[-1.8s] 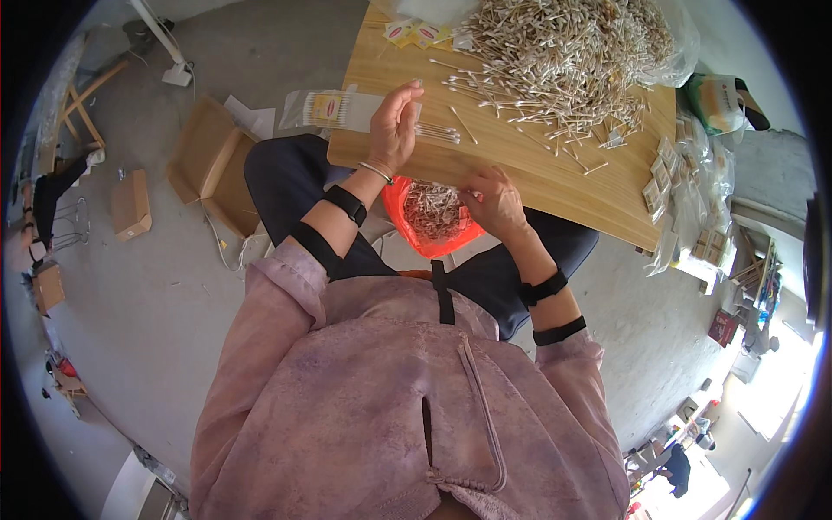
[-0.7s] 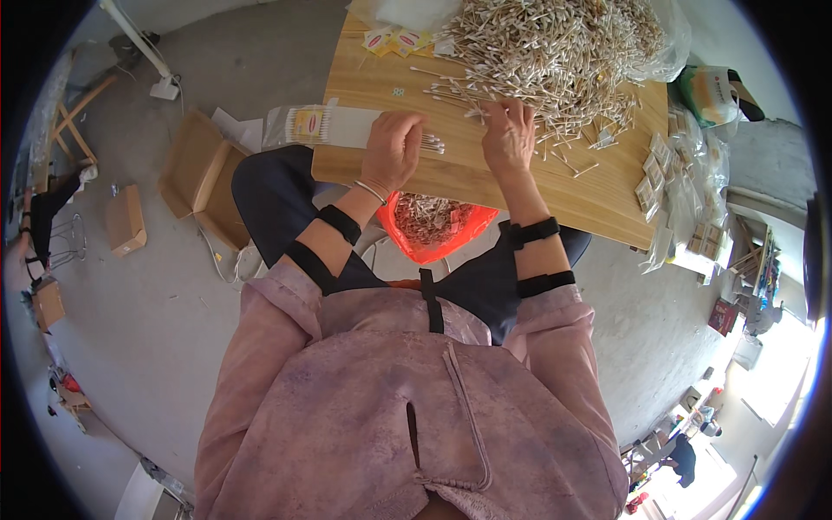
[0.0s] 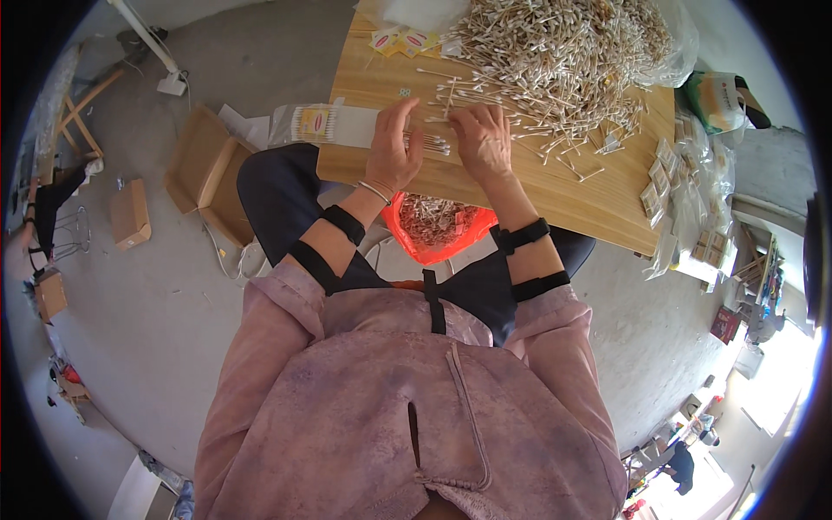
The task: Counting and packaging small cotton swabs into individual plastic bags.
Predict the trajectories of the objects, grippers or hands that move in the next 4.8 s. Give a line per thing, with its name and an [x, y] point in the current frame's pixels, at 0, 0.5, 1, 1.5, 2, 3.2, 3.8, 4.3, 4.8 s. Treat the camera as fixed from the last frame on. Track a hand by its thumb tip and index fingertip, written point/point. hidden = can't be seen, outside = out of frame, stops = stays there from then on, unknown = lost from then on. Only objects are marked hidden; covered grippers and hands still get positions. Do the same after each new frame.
left hand: [417, 131]/[416, 99] [419, 131]/[427, 110] [416, 129]/[421, 105] [414, 129]/[417, 106] [415, 129]/[420, 104] [432, 137]/[432, 117] [431, 132]/[431, 113] [427, 130]/[427, 109] [414, 124]/[419, 108]
right hand: [458, 124]/[456, 116] [484, 125]/[483, 112] [477, 121]/[481, 113] [497, 117]/[503, 108] [460, 131]/[463, 126] [456, 122]/[453, 114] [469, 114]/[468, 105] [453, 118]/[446, 112] [465, 129]/[469, 100]

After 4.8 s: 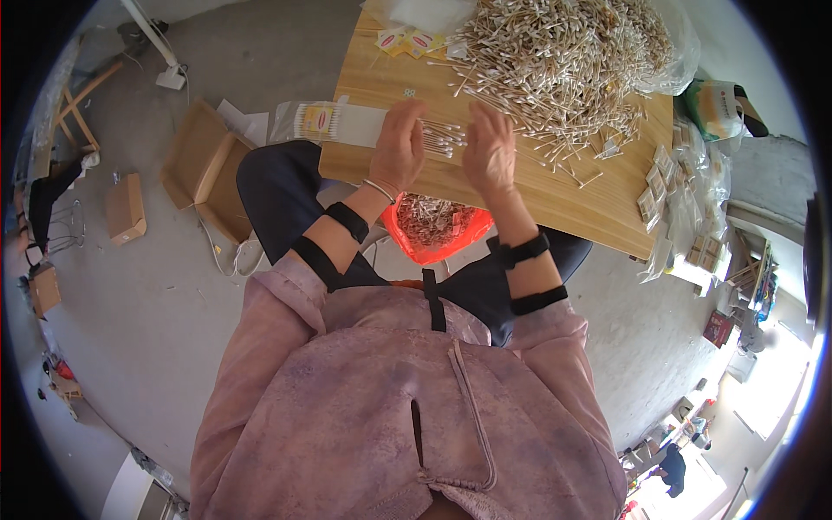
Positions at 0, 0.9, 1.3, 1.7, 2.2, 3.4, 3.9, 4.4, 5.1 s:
bunch of cotton swabs: [438, 138] [417, 135] [418, 134] [421, 135] [416, 134] [402, 133] [401, 134] [409, 134] [412, 135]
left hand: [418, 124]/[424, 108] [400, 108]/[410, 97] [400, 109]/[410, 98] [394, 114]/[409, 97] [387, 110]/[407, 97] stops
right hand: [468, 131]/[473, 103] [408, 161]/[432, 116] [416, 149]/[440, 109] [451, 123]/[457, 100] [438, 119]/[445, 97] [393, 162]/[415, 115] unknown

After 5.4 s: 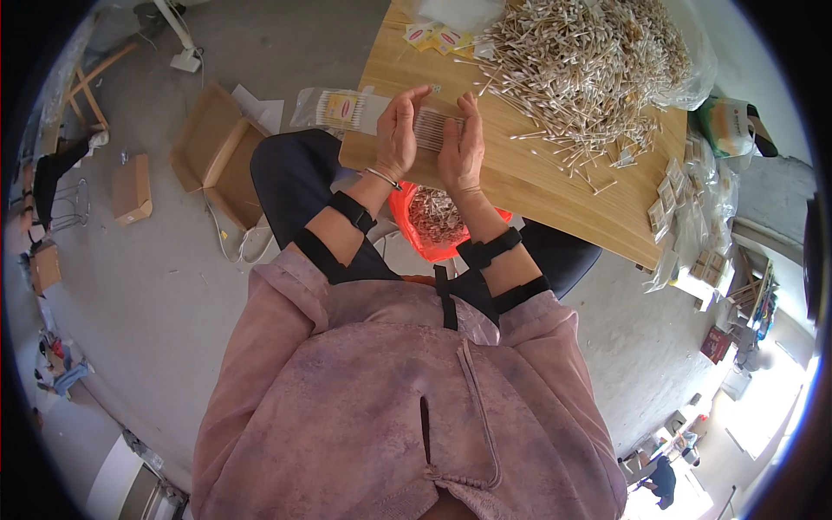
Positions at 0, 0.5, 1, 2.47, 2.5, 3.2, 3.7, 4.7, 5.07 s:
single cotton swab: hidden hidden hidden [504, 132] [505, 133] [462, 158] hidden hidden hidden
left hand: [404, 98]/[426, 89] [404, 98]/[422, 89] [405, 99]/[422, 89] [466, 135]/[464, 149] [466, 138]/[463, 152] [462, 145]/[462, 145] [387, 116]/[390, 107] [404, 104]/[416, 91] [402, 102]/[416, 90]
right hand: [449, 120]/[459, 100] [446, 129]/[447, 122] [447, 128]/[448, 121] [503, 145]/[493, 148] [506, 146]/[496, 148] [464, 171]/[466, 161] [435, 158]/[441, 154] stops

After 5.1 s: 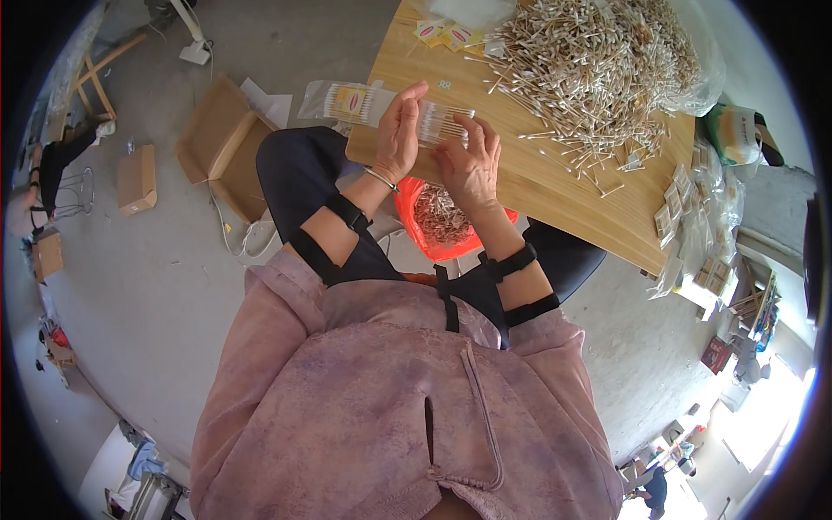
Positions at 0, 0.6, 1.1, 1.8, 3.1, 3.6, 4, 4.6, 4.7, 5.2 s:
left hand: [411, 98]/[425, 87] [419, 100]/[432, 86] [412, 94]/[431, 88] [418, 112]/[424, 99] [435, 164]/[428, 131] [434, 153]/[430, 128] [427, 146]/[433, 123] [429, 140]/[434, 114] stops
right hand: [439, 155]/[444, 148] [471, 113]/[482, 97] [461, 116]/[464, 97] [412, 158]/[447, 110] [425, 151]/[448, 109] [426, 150]/[447, 109] [425, 148]/[447, 109] [425, 147]/[447, 108] [423, 148]/[446, 108] [418, 150]/[445, 107]

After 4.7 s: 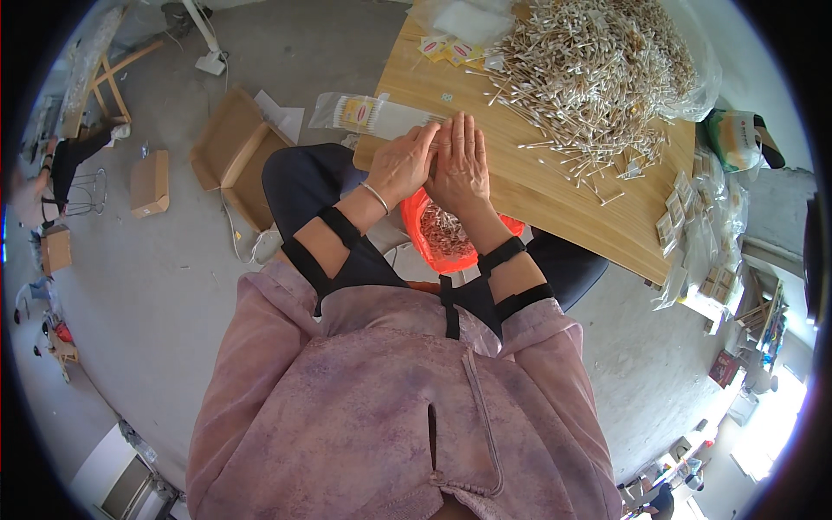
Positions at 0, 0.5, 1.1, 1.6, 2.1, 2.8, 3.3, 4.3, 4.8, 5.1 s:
bunch of cotton swabs: [438, 125] [440, 125] [429, 140] [432, 134] [425, 131] [419, 130] [420, 133] [408, 129] [408, 130] [395, 126]
left hand: [434, 149]/[437, 124] [430, 149]/[436, 123] [439, 113]/[433, 112] [431, 121]/[436, 108] [412, 106]/[428, 93] [405, 105]/[424, 97] [407, 132]/[429, 111] [394, 101]/[410, 92] [391, 114]/[390, 84] [355, 101]/[346, 83]
right hand: [428, 159]/[450, 121] [423, 162]/[449, 120] [411, 169]/[450, 122] [414, 166]/[450, 122] [409, 167]/[442, 125] [405, 153]/[441, 118] [410, 156]/[439, 119] [400, 148]/[430, 114] [398, 152]/[428, 114] [386, 149]/[418, 110]

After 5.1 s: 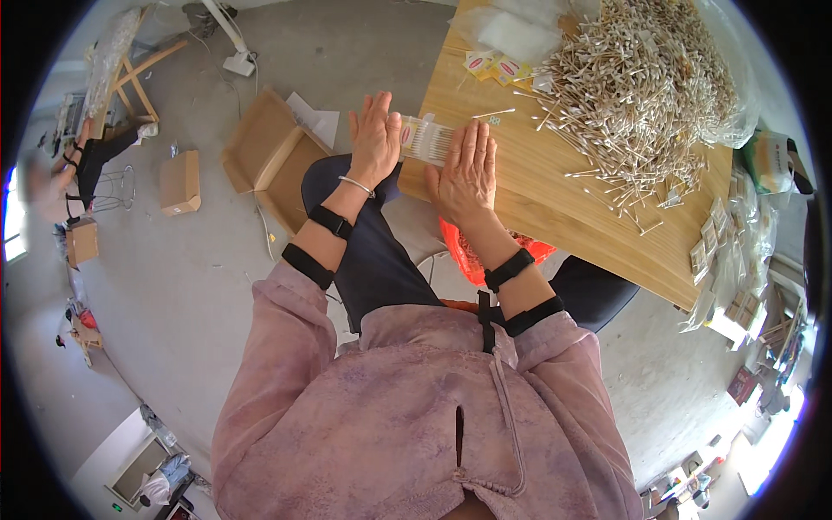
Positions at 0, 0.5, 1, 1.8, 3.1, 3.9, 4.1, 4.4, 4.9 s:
bunch of cotton swabs: [439, 143] [439, 142] [438, 141] [421, 133] hidden hidden hidden hidden hidden
left hand: [397, 115]/[387, 94] [395, 109]/[403, 101] [390, 112]/[404, 101] [388, 113]/[406, 102] [500, 178]/[508, 169] [499, 184]/[508, 148] [504, 179]/[506, 144] [506, 178]/[505, 154] [503, 173]/[504, 164]

